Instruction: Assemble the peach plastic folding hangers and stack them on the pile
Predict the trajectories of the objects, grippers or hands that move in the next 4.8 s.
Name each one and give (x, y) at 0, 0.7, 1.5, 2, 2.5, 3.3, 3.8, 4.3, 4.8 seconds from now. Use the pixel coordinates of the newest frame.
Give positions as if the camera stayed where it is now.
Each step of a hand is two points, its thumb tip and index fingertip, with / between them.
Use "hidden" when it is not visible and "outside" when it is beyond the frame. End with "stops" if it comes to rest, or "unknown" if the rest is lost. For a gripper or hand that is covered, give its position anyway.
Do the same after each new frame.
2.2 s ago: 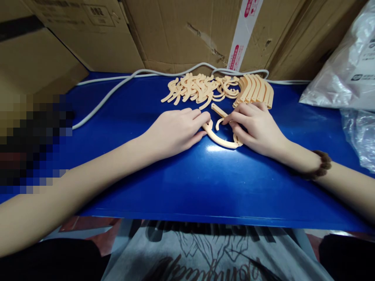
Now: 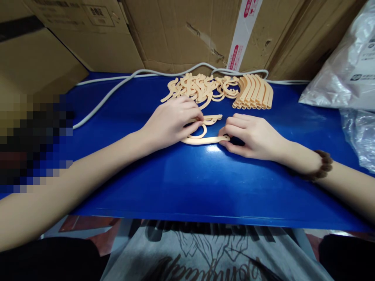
peach folding hanger: (200, 133) (196, 131) (197, 131) (196, 131) (196, 131) (198, 125) (198, 124) (205, 124) (210, 128)
small peach hook piece: (172, 89) (172, 89) (172, 89) (169, 87) (179, 64) (228, 131) (227, 130) (232, 126) (236, 126)
left hand: (203, 122)/(201, 123) (171, 95)/(160, 100) (168, 99)/(164, 102) (171, 98)/(162, 101) (201, 108)/(191, 109) (223, 149)/(209, 153) (221, 147)/(210, 148) (222, 137)/(208, 138) (218, 134)/(211, 133)
right hand: (221, 142)/(223, 140) (222, 139)/(221, 138) (221, 139)/(221, 138) (221, 140)/(221, 137) (222, 136)/(216, 123) (233, 132)/(208, 119) (230, 134)/(217, 128) (233, 129)/(219, 124) (233, 126)/(222, 123)

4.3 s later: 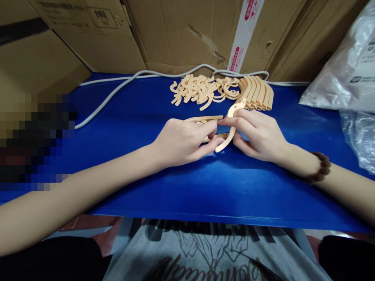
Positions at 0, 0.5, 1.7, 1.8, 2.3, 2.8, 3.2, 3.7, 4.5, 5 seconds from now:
peach folding hanger: (206, 125) (211, 129) (215, 130) (214, 130) (216, 130) (217, 129) (219, 132) (219, 131) (221, 132) (222, 132)
small peach hook piece: (232, 126) (237, 127) (253, 120) (243, 115) (246, 118) (234, 128) (240, 134) (244, 132) (242, 135) (241, 137)
left hand: (222, 137)/(209, 139) (219, 135)/(211, 133) (218, 138)/(217, 131) (218, 138)/(216, 132) (218, 138)/(216, 131) (218, 137)/(217, 131) (220, 140)/(219, 133) (219, 140)/(219, 129) (220, 142)/(223, 134) (219, 141)/(223, 134)
right hand: (233, 130)/(220, 124) (234, 127)/(222, 123) (244, 123)/(235, 115) (245, 127)/(231, 111) (243, 125)/(232, 113) (236, 130)/(239, 135) (232, 137)/(231, 141) (232, 134)/(244, 143) (233, 142)/(253, 142) (231, 140)/(256, 144)

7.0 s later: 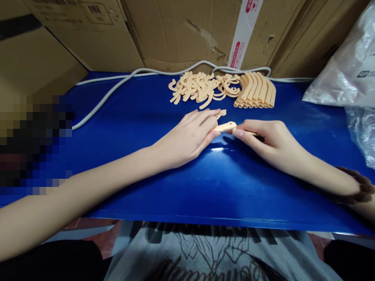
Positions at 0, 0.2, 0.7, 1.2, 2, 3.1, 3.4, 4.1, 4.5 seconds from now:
peach folding hanger: (220, 125) (220, 125) (221, 129) (221, 131) (222, 132) (223, 133) (223, 135) (224, 137) (213, 146)
small peach hook piece: (247, 132) (248, 122) (240, 129) (243, 133) (239, 134) (239, 137) (242, 140) (249, 145) (255, 168)
left hand: (220, 132)/(222, 129) (219, 132)/(221, 128) (220, 139)/(221, 132) (220, 142)/(221, 133) (218, 142)/(222, 134) (219, 142)/(226, 132) (220, 143)/(226, 134) (223, 146)/(226, 139) (213, 140)/(221, 133)
right hand: (233, 132)/(235, 142) (238, 125)/(235, 133) (236, 129)/(235, 139) (233, 136)/(237, 145) (235, 138)/(239, 137) (235, 139)/(240, 140) (235, 141)/(242, 141) (235, 146)/(241, 146) (231, 182)/(248, 165)

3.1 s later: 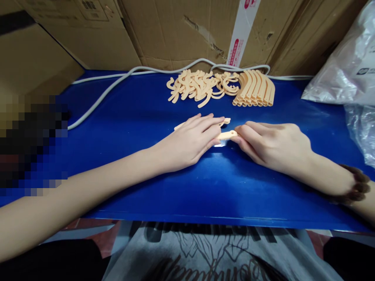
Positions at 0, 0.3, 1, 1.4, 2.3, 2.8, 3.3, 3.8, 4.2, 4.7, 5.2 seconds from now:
peach folding hanger: (221, 132) (222, 133) (222, 136) (211, 145) (211, 141) (207, 141) (209, 138) (209, 137) (211, 136) (223, 142) (223, 139)
small peach hook piece: (238, 135) (240, 139) (247, 144) (253, 166) (234, 135) (218, 148) (218, 145) (226, 136) (227, 131) (232, 133) (209, 138)
left hand: (218, 141)/(224, 131) (218, 141)/(225, 132) (221, 145)/(224, 138) (212, 138)/(219, 132) (212, 132)/(217, 122) (211, 132)/(213, 124) (216, 133)/(216, 126) (199, 124)/(215, 121) (201, 125)/(215, 124) (204, 133)/(219, 121) (215, 147)/(222, 122)
right hand: (234, 138)/(239, 138) (234, 140)/(241, 139) (234, 144)/(240, 144) (230, 181)/(247, 164) (227, 162)/(233, 137) (225, 163)/(216, 153) (229, 154)/(220, 148) (233, 145)/(222, 140) (236, 137)/(225, 136) (236, 129)/(231, 123) (225, 159)/(214, 126)

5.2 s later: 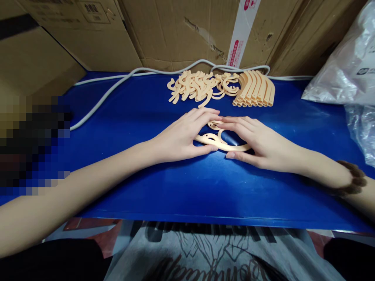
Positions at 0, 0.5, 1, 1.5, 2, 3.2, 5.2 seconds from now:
peach folding hanger: (223, 139) (217, 137) (186, 121) (187, 111) (186, 110) stops
small peach hook piece: (210, 138) (202, 141) (172, 124) (172, 114) (172, 113) hidden hidden
small peach hook piece: hidden hidden hidden hidden hidden (185, 100) (224, 131)
left hand: (215, 147)/(222, 123) (205, 148)/(209, 124) (173, 130)/(177, 112) (176, 119)/(179, 102) (177, 118)/(179, 98) (189, 108)/(187, 101) (205, 130)/(205, 129)
right hand: (226, 159)/(214, 127) (226, 159)/(217, 123) (226, 157)/(217, 122) (226, 157)/(217, 124) (226, 157)/(218, 127) (226, 157)/(217, 129) (283, 101)/(282, 109)

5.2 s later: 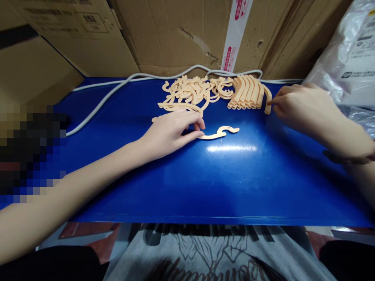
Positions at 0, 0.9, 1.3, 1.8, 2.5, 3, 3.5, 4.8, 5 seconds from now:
small peach hook piece: (219, 133) (210, 124) stops
curved peach hanger arm: (268, 98) (228, 139) (204, 164) (204, 164) (204, 164) (204, 159) (204, 159) (207, 160) (213, 154)
large peach hanger hook: hidden hidden hidden (231, 89) (222, 81) (226, 119) (227, 127) (224, 118) (225, 117)
left hand: (201, 132)/(200, 131) (204, 139)/(194, 143) (204, 137)/(192, 142) (204, 137)/(195, 139) (217, 165)/(217, 142) (205, 126)/(218, 110) (208, 132)/(205, 129) (222, 163)/(218, 146) (213, 154)/(221, 148)

